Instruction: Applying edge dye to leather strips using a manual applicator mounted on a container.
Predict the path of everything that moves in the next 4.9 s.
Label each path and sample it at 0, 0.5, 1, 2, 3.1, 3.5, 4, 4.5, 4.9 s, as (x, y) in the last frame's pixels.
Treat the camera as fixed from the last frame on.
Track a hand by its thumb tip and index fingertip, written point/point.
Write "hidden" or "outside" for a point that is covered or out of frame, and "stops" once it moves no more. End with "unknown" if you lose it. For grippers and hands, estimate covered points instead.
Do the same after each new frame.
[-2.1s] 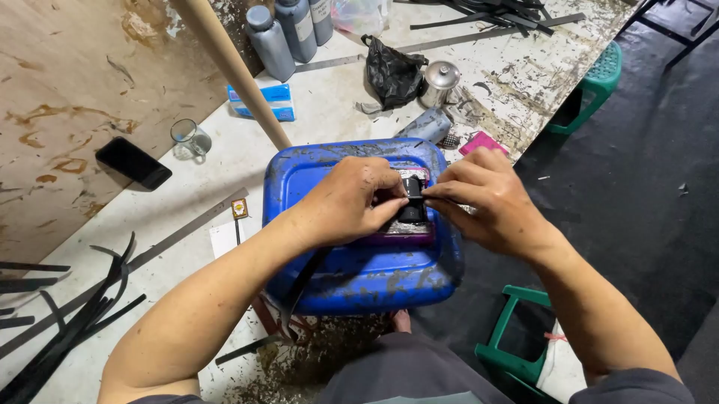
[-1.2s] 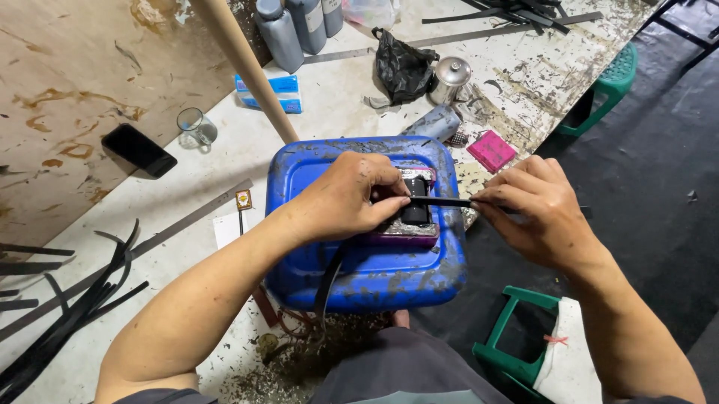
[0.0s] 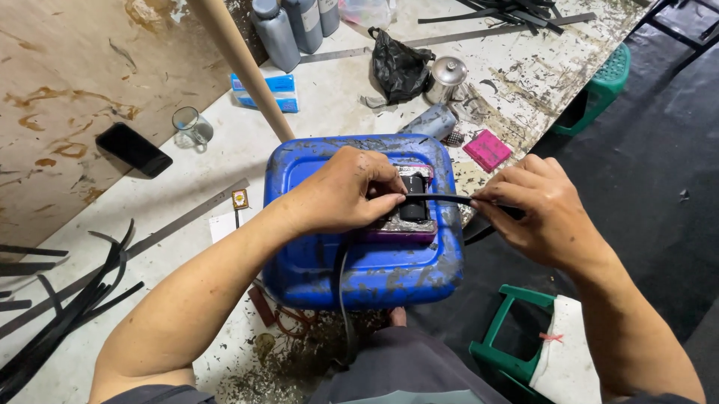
long black leather strip: (422, 196) (431, 200) (428, 200) (458, 198) (397, 204) (402, 205) (413, 205) stops
left hand: (400, 199)/(404, 201) (401, 200)/(402, 201) (400, 199)/(407, 200) (408, 200)/(406, 198) (364, 206)/(365, 206) (375, 206)/(376, 204) (397, 204)/(397, 203) stops
right hand: (471, 205)/(476, 203) (464, 203)/(472, 202) (441, 205)/(448, 200) (498, 200)/(496, 198) (432, 204)/(431, 201) (443, 206)/(443, 204) (452, 209)/(455, 205) (451, 204)/(456, 204) (432, 203)/(435, 205)

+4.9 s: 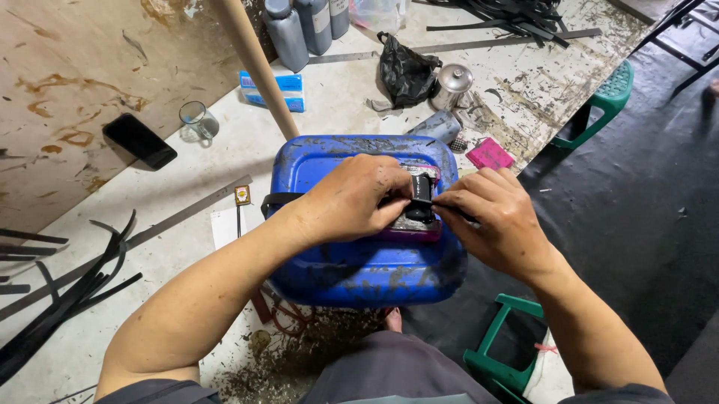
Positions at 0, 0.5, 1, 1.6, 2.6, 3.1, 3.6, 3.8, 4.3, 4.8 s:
long black leather strip: (420, 202) (421, 202) (423, 203) (423, 203) (430, 204) (436, 203) (441, 206) (446, 208) (449, 208) (439, 205)
right hand: (436, 202)/(439, 205) (440, 206)/(444, 206) (448, 206)/(451, 207) (442, 205)/(445, 207) (457, 208)/(461, 210) (459, 209)/(467, 212) (461, 210)/(468, 211) (437, 203)/(441, 205) (442, 203)/(447, 206) (444, 205)/(449, 203)

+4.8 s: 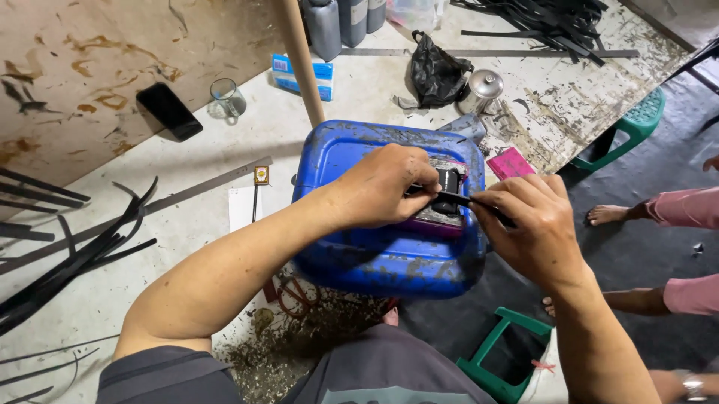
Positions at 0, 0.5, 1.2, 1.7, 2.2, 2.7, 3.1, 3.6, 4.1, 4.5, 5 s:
long black leather strip: (465, 201) (468, 201) (466, 200) (472, 203) (486, 206) (497, 202) (497, 197) (497, 192) (498, 231) (533, 241) (536, 366)
left hand: (428, 197)/(430, 198) (428, 195)/(430, 197) (432, 194)/(432, 197) (435, 195)/(439, 200) (430, 204)/(464, 199) (436, 205)/(471, 195) (434, 205)/(473, 192) (434, 204)/(472, 191) (437, 205)/(470, 193) (436, 204)/(476, 181) (514, 342)/(490, 342)
right hand: (471, 202)/(476, 200) (479, 201)/(482, 201) (473, 200)/(481, 205) (478, 204)/(483, 207) (496, 207)/(498, 207) (512, 203)/(515, 203) (517, 188)/(528, 212) (519, 186)/(531, 209) (519, 187)/(525, 212) (543, 205)/(575, 221) (548, 319)/(559, 321)

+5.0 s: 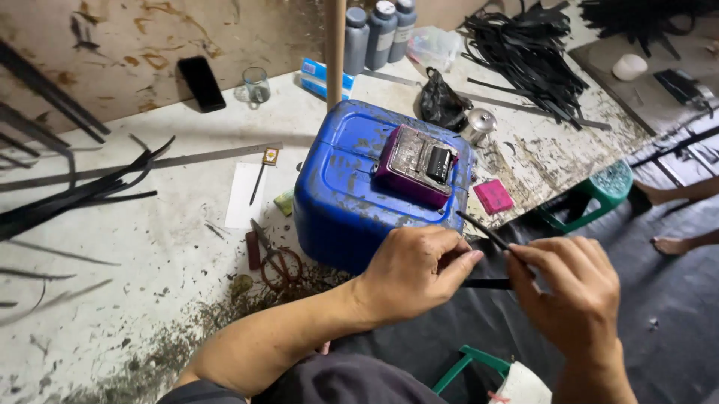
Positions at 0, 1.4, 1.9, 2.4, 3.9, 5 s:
long black leather strip: (494, 284) outside outside outside outside outside
left hand: (479, 258)/(461, 263) outside outside outside outside outside
right hand: (508, 251)/(516, 252) outside outside outside outside outside

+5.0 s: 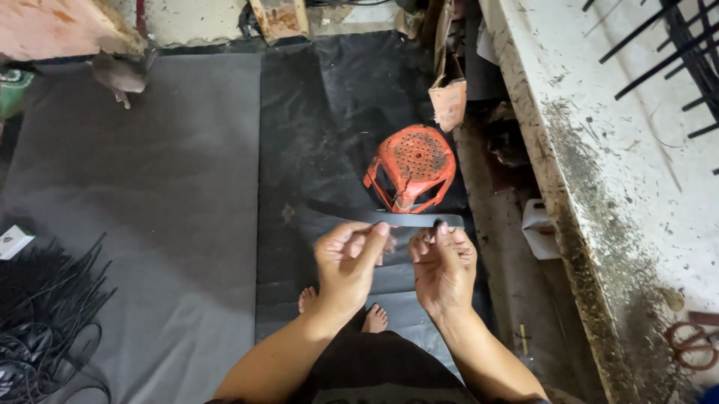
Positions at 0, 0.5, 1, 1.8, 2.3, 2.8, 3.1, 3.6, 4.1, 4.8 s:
long black leather strip: (393, 219) (250, 200) (126, 190) (66, 116) (17, 74) outside outside outside outside outside
left hand: (385, 227)/(383, 231) (248, 209)/(246, 215) (131, 195)/(131, 201) (70, 120)/(72, 123) (24, 72)/(31, 80) outside outside outside outside outside
right hand: (441, 227)/(439, 240) (306, 198)/(305, 210) (179, 177)/(181, 188) (111, 88)/(116, 97) (56, 49)/(60, 56) outside outside outside outside outside

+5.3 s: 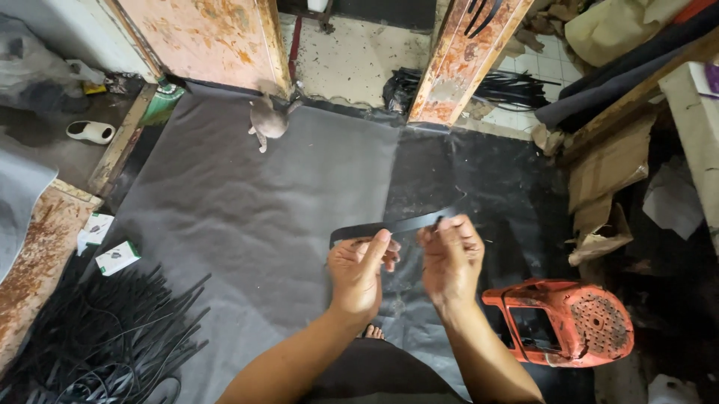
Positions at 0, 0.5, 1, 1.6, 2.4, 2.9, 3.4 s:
long black leather strip: (390, 227) (383, 228) (395, 229) (403, 228) (412, 206) (465, 166) (604, 58)
left hand: (389, 234)/(391, 246) (375, 235)/(375, 244) (373, 239)/(373, 249) (367, 244)/(359, 259) (366, 234)/(368, 237) (416, 207)/(424, 216) (594, 67)/(543, 102)
right hand: (444, 221)/(448, 226) (455, 219)/(457, 225) (460, 221)/(462, 223) (447, 231)/(454, 234) (501, 187)/(503, 194) (546, 135)/(550, 143) (654, 32)/(661, 40)

